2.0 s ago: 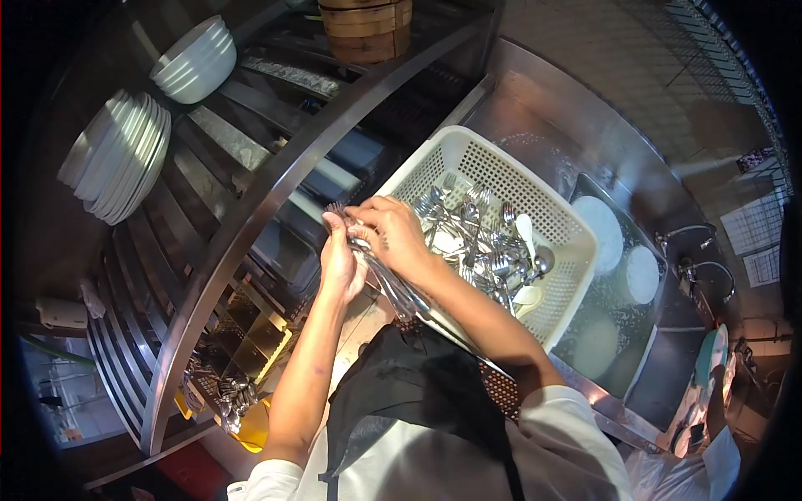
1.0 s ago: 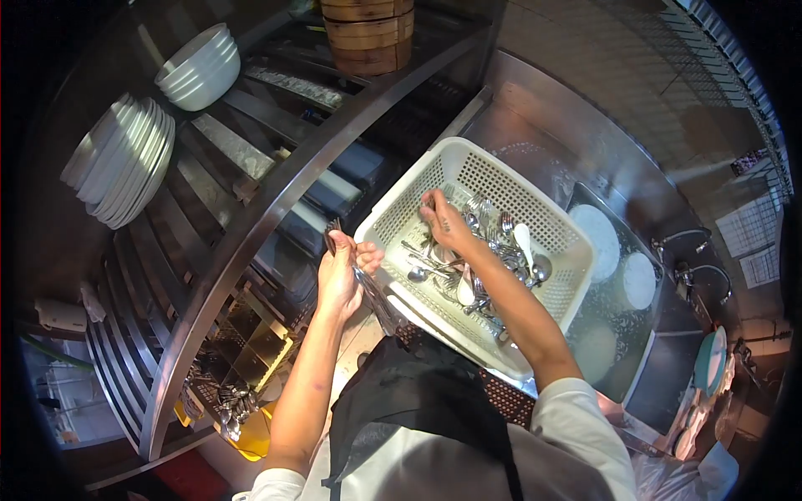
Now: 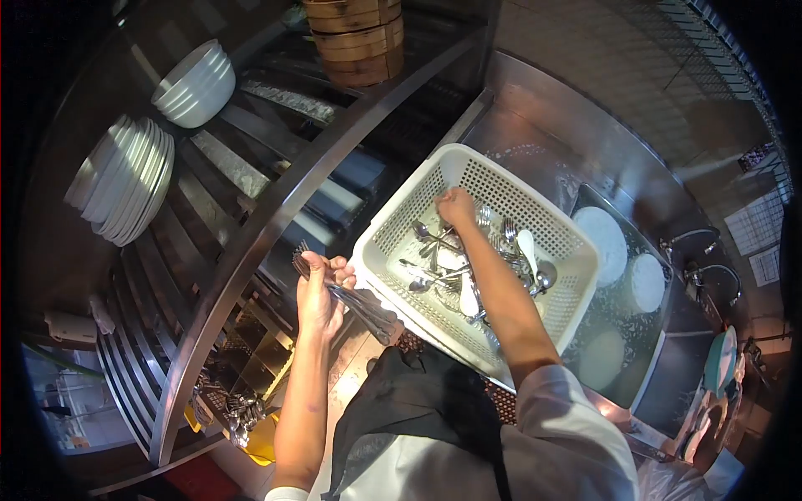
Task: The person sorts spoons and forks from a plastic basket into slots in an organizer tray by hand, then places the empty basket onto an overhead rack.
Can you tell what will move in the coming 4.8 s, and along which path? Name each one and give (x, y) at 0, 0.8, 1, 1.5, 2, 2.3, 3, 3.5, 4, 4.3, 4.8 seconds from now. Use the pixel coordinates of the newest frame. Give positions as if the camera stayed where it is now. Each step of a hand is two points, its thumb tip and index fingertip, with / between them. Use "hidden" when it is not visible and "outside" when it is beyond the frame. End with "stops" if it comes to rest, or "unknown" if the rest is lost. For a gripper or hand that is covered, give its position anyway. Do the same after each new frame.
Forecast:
bundle of metal forks: (342, 294) (352, 294) (351, 300) (356, 302) (367, 307) (392, 299) (309, 355) (311, 360) (314, 355) (314, 349) (296, 369)
large metal fork: hidden hidden hidden (576, 243) (520, 223) (438, 247) (383, 297) (360, 303) (316, 325) hidden hidden
left hand: (308, 250)/(332, 262) (344, 235)/(343, 249) (344, 244)/(340, 255) (350, 250)/(346, 263) (368, 251)/(369, 258) (415, 250)/(417, 246) (294, 302)/(306, 302) (297, 319)/(304, 311) (278, 313)/(302, 320) (288, 309)/(309, 309) (253, 331)/(266, 335)
right hand: (434, 198)/(448, 197) (487, 222)/(498, 223) (489, 223)/(496, 223) (577, 239)/(565, 243) (518, 235)/(505, 244) (449, 265)/(441, 278) (396, 312)/(400, 323) (377, 319)/(368, 323) (346, 334)/(336, 322) (337, 345)/(317, 331) (466, 229)/(467, 226)

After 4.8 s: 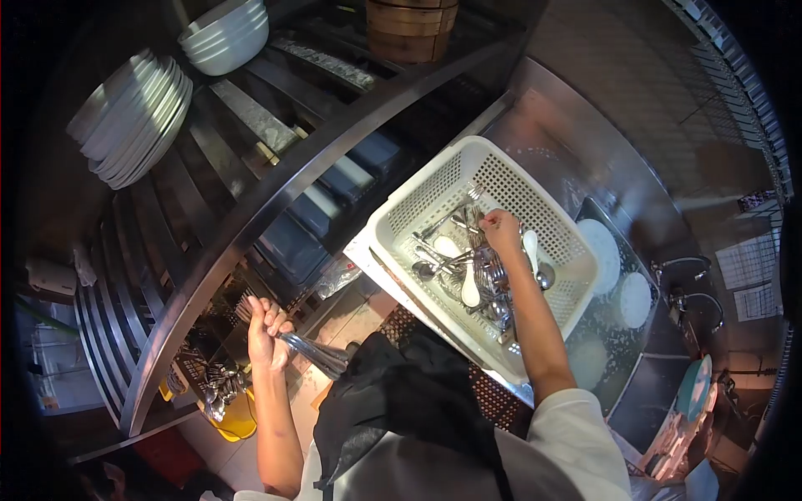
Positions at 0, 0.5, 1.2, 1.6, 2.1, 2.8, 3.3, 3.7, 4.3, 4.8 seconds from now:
bundle of metal forks: (294, 341) (316, 319) (386, 291) (361, 297) (373, 286) (377, 294) (355, 302) (338, 316) (396, 299) (390, 286)
metal fork: (452, 212) (452, 212) (452, 212) (452, 212) (452, 212) (452, 212) (442, 206) (432, 208) hidden hidden
left hand: (252, 295)/(266, 301) (284, 275)/(301, 283) (383, 232)/(392, 238) (324, 241)/(346, 262) (365, 240)/(370, 247) (363, 252)/(373, 254) (334, 262)/(322, 252) (313, 269)/(323, 268) (409, 254)/(411, 252) (397, 239)/(402, 237)
right hand: (478, 220)/(479, 217) (514, 222)/(509, 215) (470, 224)/(466, 211) (468, 263)/(464, 259) (377, 253)/(377, 244) (408, 256)/(414, 255) (460, 185)/(466, 179) (455, 165)/(457, 166) (494, 228)/(499, 222) (521, 213)/(525, 209)

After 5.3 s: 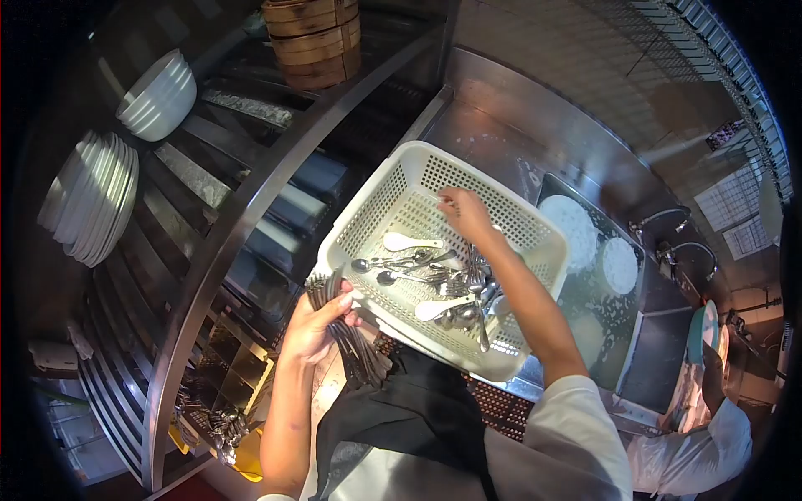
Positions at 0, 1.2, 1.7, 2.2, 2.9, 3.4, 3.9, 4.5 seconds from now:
bundle of metal forks: (343, 328) (354, 344) (303, 335) (306, 330) (308, 331) (310, 330) (288, 333) (230, 426)
left hand: (353, 293)/(352, 283) (366, 310)/(372, 292) (297, 297)/(304, 282) (298, 292)/(303, 277) (300, 293)/(304, 278) (301, 293)/(306, 278) (279, 300)/(284, 285) (207, 419)/(205, 418)
right hand: (442, 211)/(437, 197) (479, 393)/(470, 401) (479, 414)/(454, 415) (480, 413)/(458, 415) (479, 414)/(458, 416) (478, 414)/(458, 416) (486, 406)/(472, 409) (259, 424)/(251, 412)

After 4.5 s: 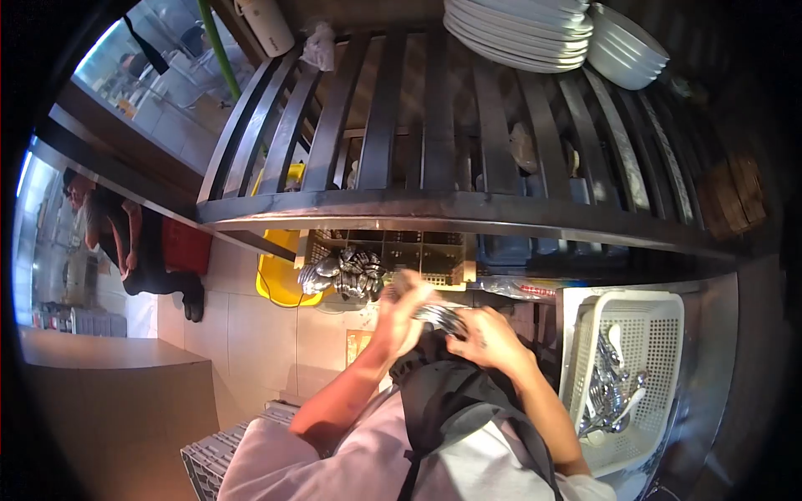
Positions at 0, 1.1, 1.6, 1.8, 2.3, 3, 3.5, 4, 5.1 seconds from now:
small bunch of metal forks: hidden hidden hidden hidden hidden hidden (633, 352) (654, 379) (637, 382)
left hand: (426, 283)/(423, 280) (337, 192)/(349, 191) (360, 199)/(354, 195) (358, 207)/(350, 199) (362, 227)/(351, 216) (609, 354)/(618, 338) (657, 331)/(650, 346) (682, 339)/(670, 355) (668, 352)/(654, 360)
right hand: (454, 340)/(457, 322) (494, 310)/(498, 306) (498, 319)/(499, 315) (505, 325)/(507, 320) (648, 387)/(649, 387) (656, 383)/(658, 383) (632, 383)/(635, 383) (685, 366)/(690, 362) (655, 374)/(657, 371)

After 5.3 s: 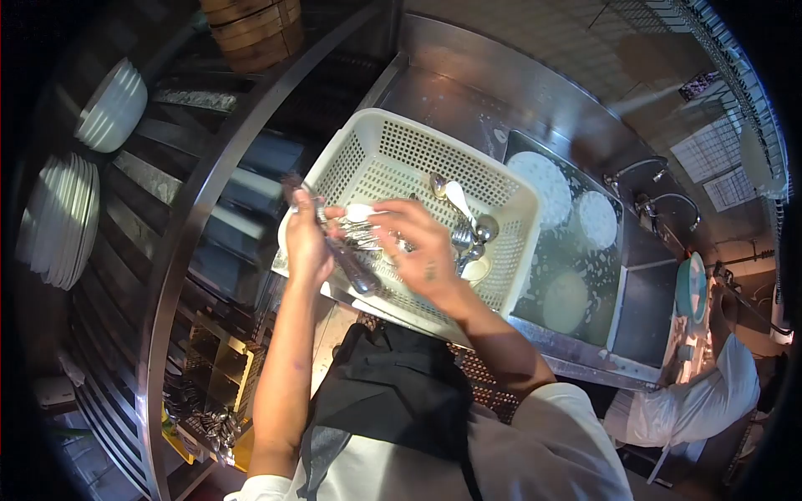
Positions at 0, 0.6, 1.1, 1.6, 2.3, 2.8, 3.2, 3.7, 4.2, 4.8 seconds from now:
small bunch of metal forks: (333, 243) (304, 244) (296, 255) (245, 350) hidden hidden hidden hidden hidden hidden
small bunch of large forks: hidden hidden hidden hidden hidden hidden hidden (375, 223) (395, 235) (321, 236)
left hand: (299, 186)/(328, 191) (260, 193)/(293, 210) (241, 215)/(283, 223) (204, 341)/(220, 329) (186, 423)/(179, 419) (201, 410)/(198, 413) (233, 340)/(213, 327) (380, 194)/(390, 191) (373, 182)/(404, 192) (289, 191)/(322, 197)
right hand: (387, 225)/(385, 210) (480, 250)/(478, 239) (412, 232)/(430, 230) (273, 341)/(286, 355) (268, 355)/(263, 344) (429, 227)/(437, 224) (417, 241)/(429, 235) (418, 183)/(421, 170) (406, 185)/(408, 178) (473, 230)/(483, 209)

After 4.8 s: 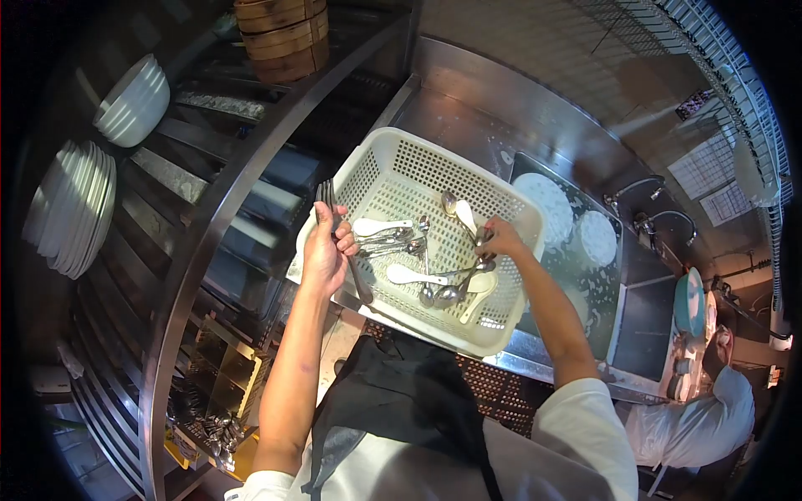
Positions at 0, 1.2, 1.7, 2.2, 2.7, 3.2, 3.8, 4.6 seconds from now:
small bunch of large forks: (345, 244) (351, 252) (231, 446) (205, 459) hidden hidden hidden hidden
white soup spoon: (410, 276) (410, 276) (410, 276) (404, 270) (398, 265) hidden hidden hidden
white soup spoon: (466, 217) (466, 217) (466, 217) (466, 217) (466, 217) (432, 211) (463, 205) hidden
white soup spoon: (373, 227) (373, 227) (373, 227) (373, 227) (373, 227) (373, 227) (373, 227) (404, 220)
left hand: (317, 199)/(347, 208) (337, 235)/(345, 229) (210, 443)/(208, 434) (201, 461)/(191, 456) (208, 448)/(199, 442) (223, 401)/(215, 391) (246, 377)/(244, 371) (248, 372)/(248, 367)
right hand: (480, 247)/(490, 227) (346, 248)/(349, 217) (252, 429)/(249, 420) (243, 408)/(235, 393) (388, 254)/(390, 247) (422, 204)/(425, 197) (454, 207)/(465, 192) (406, 233)/(404, 214)

